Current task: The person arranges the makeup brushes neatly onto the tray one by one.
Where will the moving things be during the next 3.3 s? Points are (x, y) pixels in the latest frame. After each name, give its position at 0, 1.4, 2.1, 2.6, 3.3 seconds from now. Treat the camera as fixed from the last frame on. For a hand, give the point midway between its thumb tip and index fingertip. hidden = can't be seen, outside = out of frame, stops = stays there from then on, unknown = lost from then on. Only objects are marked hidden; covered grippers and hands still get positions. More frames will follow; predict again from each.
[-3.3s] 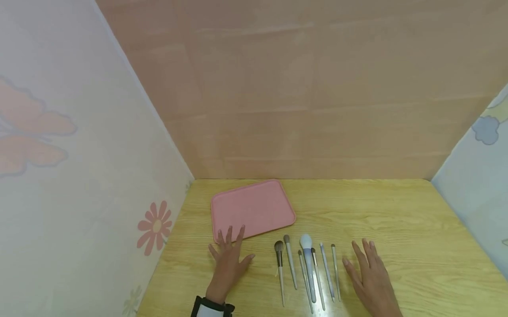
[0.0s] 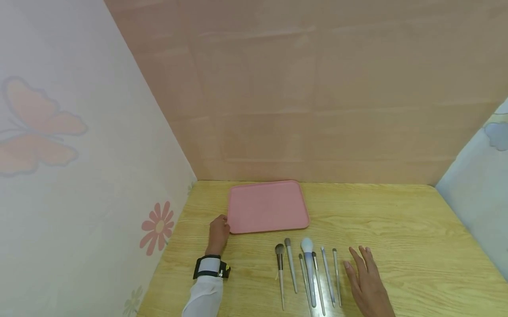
pink tray: (268, 207) (279, 206) (285, 206) (289, 207) (295, 207)
left hand: (229, 224) (242, 220) (247, 220) (250, 219) (257, 219)

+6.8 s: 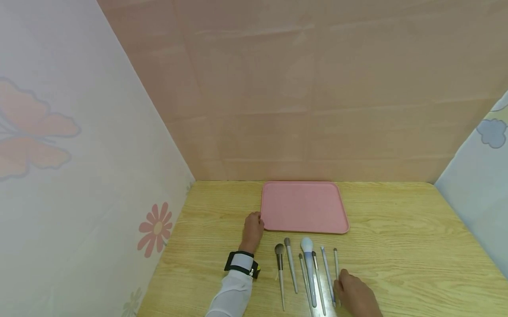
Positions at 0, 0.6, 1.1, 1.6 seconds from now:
thin white brush with dark tip: (337, 275) (338, 259) (339, 243) (339, 231)
right hand: (346, 290) (345, 276) (347, 259) (348, 248)

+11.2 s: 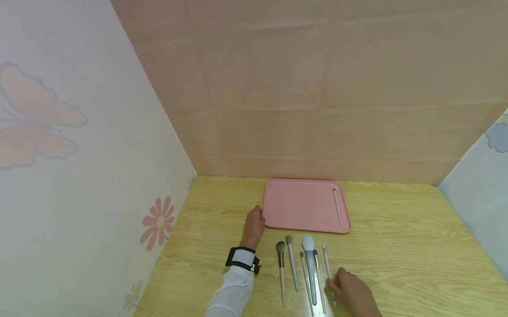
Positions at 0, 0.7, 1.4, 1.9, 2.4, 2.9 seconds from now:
thin lavender brush with white tip: (329, 273) (329, 273) (330, 273) (333, 265) (336, 256) (336, 248)
right hand: (337, 289) (337, 289) (337, 287) (340, 280) (343, 271) (344, 262)

